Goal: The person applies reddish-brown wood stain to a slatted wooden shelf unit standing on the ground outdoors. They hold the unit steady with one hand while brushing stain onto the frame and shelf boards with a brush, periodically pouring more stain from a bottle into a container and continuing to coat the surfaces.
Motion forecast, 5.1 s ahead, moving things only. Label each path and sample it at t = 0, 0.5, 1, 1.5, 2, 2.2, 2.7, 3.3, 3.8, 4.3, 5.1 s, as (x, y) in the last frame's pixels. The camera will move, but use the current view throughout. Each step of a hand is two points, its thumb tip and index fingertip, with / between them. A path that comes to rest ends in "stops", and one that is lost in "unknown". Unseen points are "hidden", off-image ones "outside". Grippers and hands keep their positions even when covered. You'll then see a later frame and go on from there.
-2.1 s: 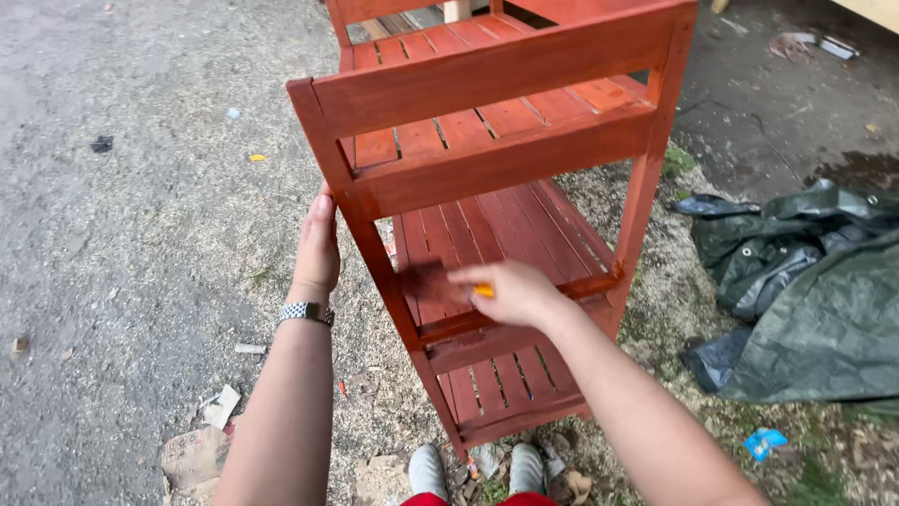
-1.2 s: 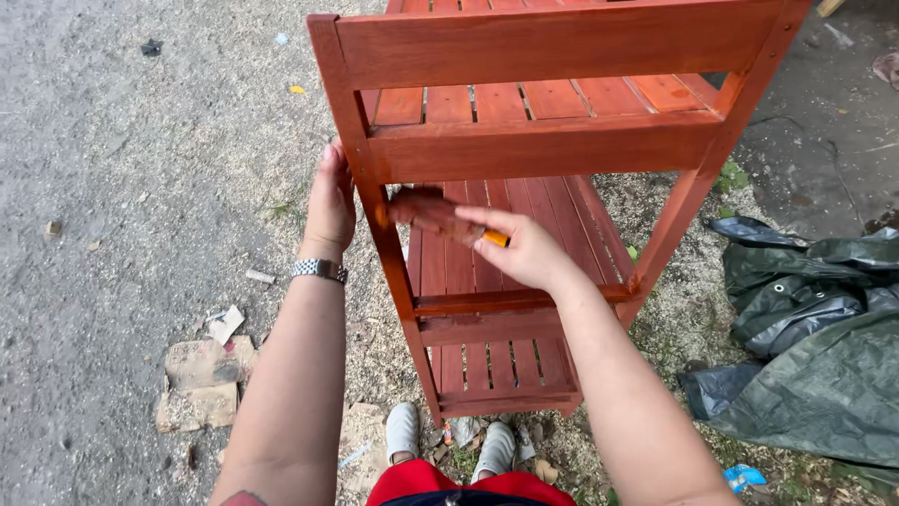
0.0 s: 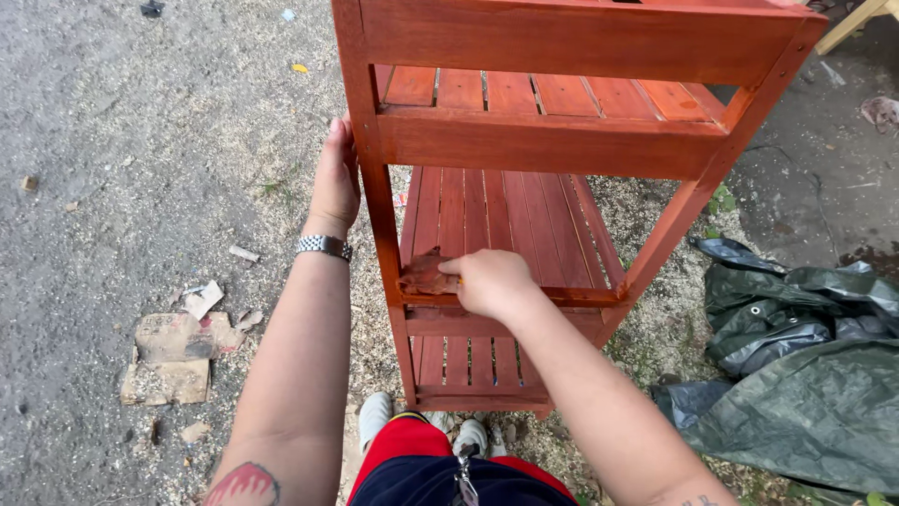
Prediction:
stain-covered paintbrush with yellow handle: (437, 277) (444, 271) (448, 234) (440, 305) (587, 310) (788, 327) (730, 384) (821, 307) (751, 346) (739, 363) (674, 314)
left hand: (335, 121)/(370, 103) (341, 119)/(371, 102) (337, 169)/(359, 146) (338, 254)/(353, 234) (479, 330)/(476, 308) (588, 354)/(591, 332) (672, 379)/(674, 359) (684, 366)/(685, 350) (659, 354)/(662, 343) (652, 357)/(653, 350) (677, 346)/(663, 350)
right hand: (469, 286)/(449, 272) (471, 286)/(450, 269) (485, 261)/(469, 228) (459, 320)/(447, 293) (592, 357)/(596, 322) (774, 379)/(808, 340) (737, 430)/(739, 388) (823, 367)/(840, 324) (753, 399)/(760, 361) (745, 386)/(752, 361) (662, 392)/(679, 364)

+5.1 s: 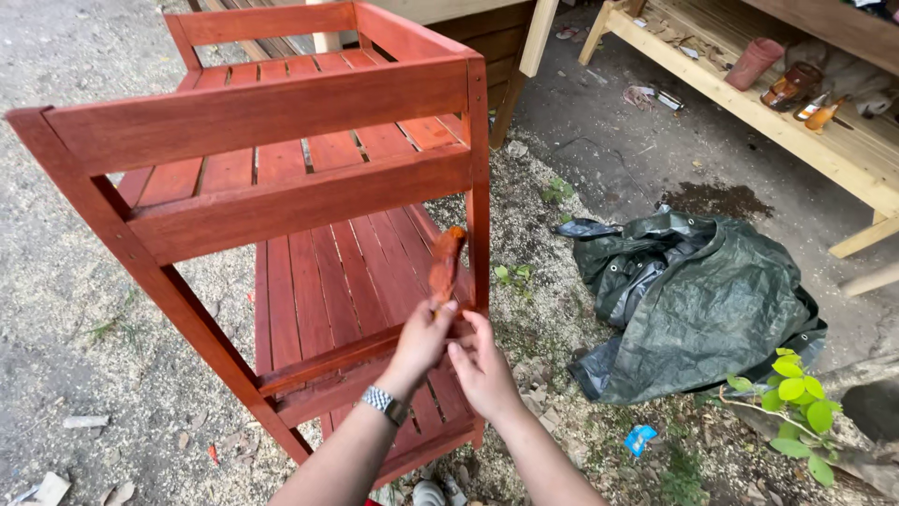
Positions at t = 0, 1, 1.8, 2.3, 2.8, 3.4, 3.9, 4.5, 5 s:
stain-covered paintbrush with yellow handle: (444, 274) (460, 243) (442, 300) (429, 226) (439, 303) (425, 294) (409, 289) (426, 297) (435, 312)
left hand: (453, 301)/(453, 310) (461, 274)/(448, 276) (423, 327)/(413, 316) (413, 253)/(399, 240) (420, 323)/(414, 316) (400, 309)/(396, 312) (386, 306)/(388, 309) (405, 307)/(405, 309) (418, 329)/(412, 329)
right hand: (454, 348)/(463, 316) (484, 363)/(496, 330) (487, 317)/(492, 297) (500, 319)/(500, 302) (486, 325)/(482, 311) (488, 327)/(484, 316) (481, 325)/(477, 316) (483, 342)/(478, 330) (482, 341)/(478, 331)

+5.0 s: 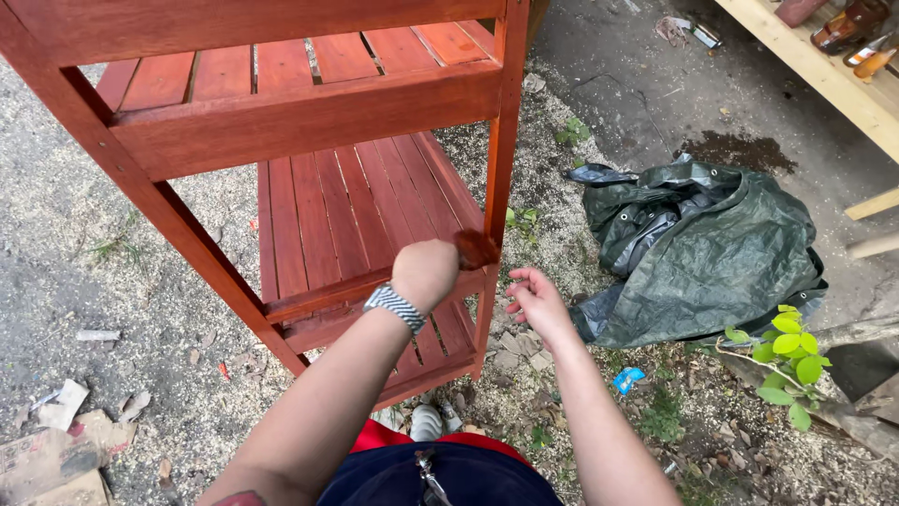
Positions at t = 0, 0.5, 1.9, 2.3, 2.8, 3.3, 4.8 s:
stain-covered paintbrush with yellow handle: (469, 252) (516, 306) (512, 272) (500, 320) (487, 341) (467, 326) (419, 362)
left hand: (450, 269)/(442, 269) (503, 354)/(509, 326) (434, 332)/(433, 317) (430, 329)/(427, 311) (403, 341)/(398, 326) (333, 364)/(327, 361) (195, 331)/(192, 332)
right hand: (517, 287)/(511, 275) (503, 323)/(490, 322) (503, 303)/(502, 294) (493, 335)/(495, 335) (473, 350)/(476, 353) (466, 352)/(469, 342) (451, 390)/(432, 360)

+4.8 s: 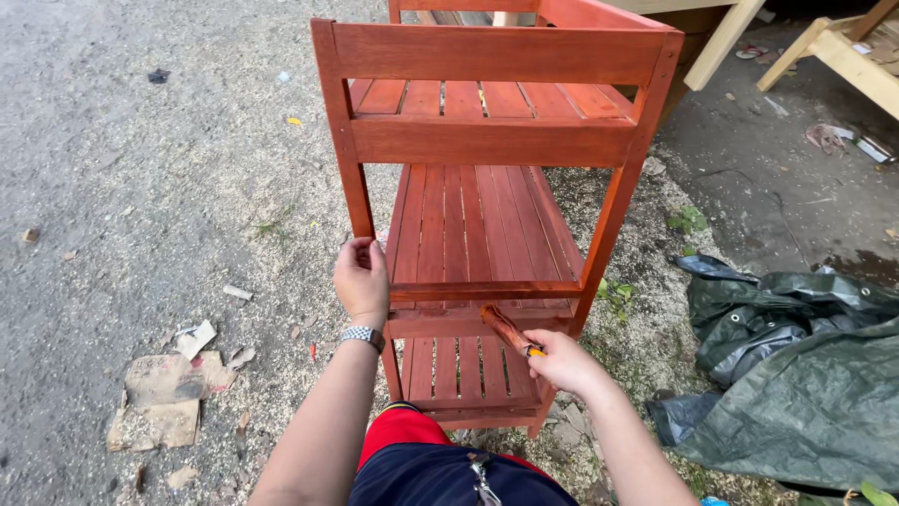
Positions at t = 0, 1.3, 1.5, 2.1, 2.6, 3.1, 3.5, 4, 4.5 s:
stain-covered paintbrush with yellow handle: (508, 330) (497, 322) (497, 323) (374, 345) (351, 331) (354, 348) (356, 305) (361, 341) (369, 347)
left hand: (376, 241)/(373, 242) (368, 224)/(351, 177) (357, 220)/(347, 175) (314, 224)/(322, 176) stops
right hand: (531, 358)/(518, 334) (521, 347)/(518, 329) (511, 356)/(510, 332) (374, 367)/(380, 349) (350, 360)/(364, 339) (350, 359)/(354, 350) (352, 338)/(365, 320) (360, 347)/(372, 335) (368, 364)/(374, 354)

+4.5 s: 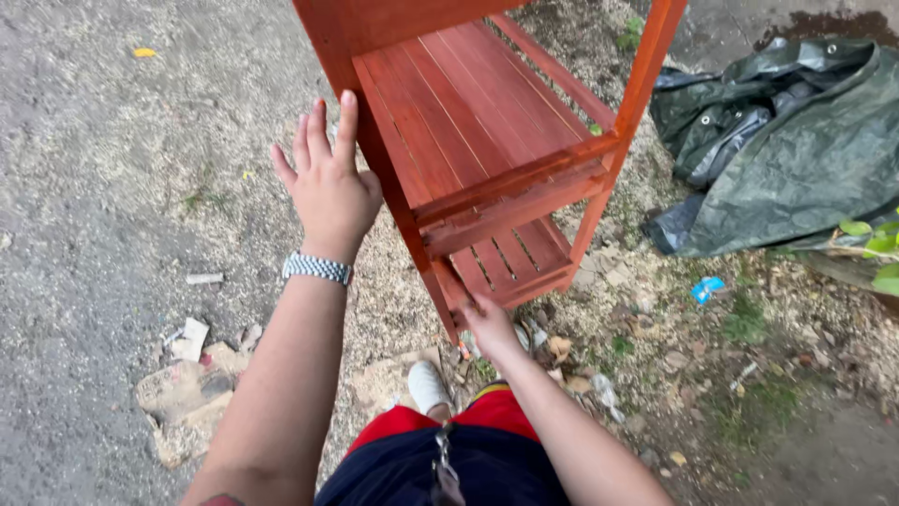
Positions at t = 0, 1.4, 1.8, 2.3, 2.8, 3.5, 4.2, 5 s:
stain-covered paintbrush with yellow handle: (452, 288) (459, 269) (454, 286) (546, 234) (479, 265) (474, 276) (469, 241) (483, 244)
left hand: (350, 173)/(345, 91) (429, 246)/(341, 209) (420, 237)/(330, 201) (416, 228)/(323, 191) (413, 228)/(320, 189) (409, 230)/(318, 190) (413, 235)/(321, 191) (412, 227)/(316, 188)
right hand: (463, 306)/(459, 292) (472, 290)/(469, 270) (461, 303)/(462, 280) (544, 252)/(547, 239) (485, 287)/(488, 267) (479, 288)/(481, 267) (484, 263)/(477, 255) (497, 253)/(489, 248)

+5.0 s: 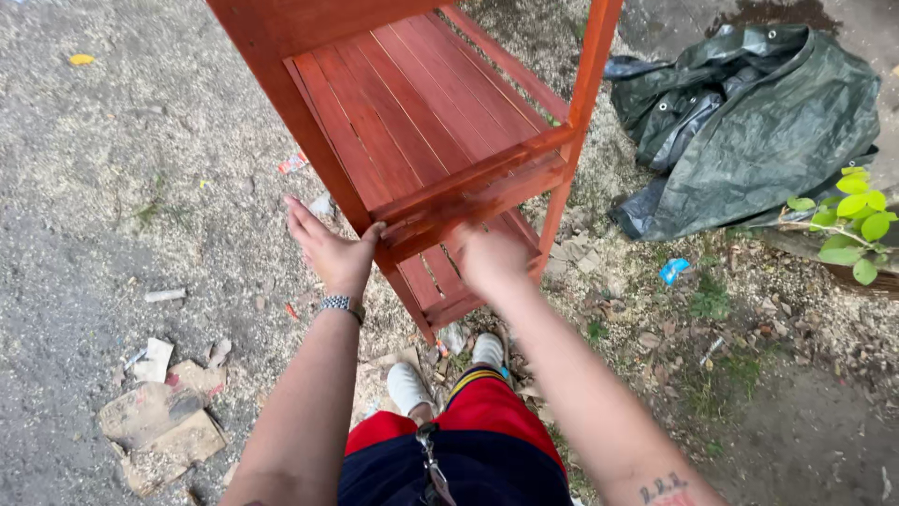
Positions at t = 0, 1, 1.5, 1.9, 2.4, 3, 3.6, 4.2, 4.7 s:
stain-covered paintbrush with yellow handle: (455, 236) (432, 234) (556, 182) (574, 183) (478, 247) (564, 203) (577, 188) (554, 197) (500, 233)
left hand: (381, 223)/(278, 189) (385, 218)/(287, 217) (382, 218)/(285, 218) (386, 224)/(289, 224) (380, 226)/(286, 224) (377, 224)/(283, 224) (372, 223)/(328, 233) (375, 218)/(330, 225) (367, 221)/(324, 231)
right hand: (470, 244)/(462, 240) (455, 245)/(447, 229) (573, 191)/(565, 181) (590, 196)/(581, 190) (482, 283)/(487, 256) (560, 226)/(569, 209) (583, 216)/(580, 196) (565, 216)/(568, 191) (517, 261)/(518, 235)

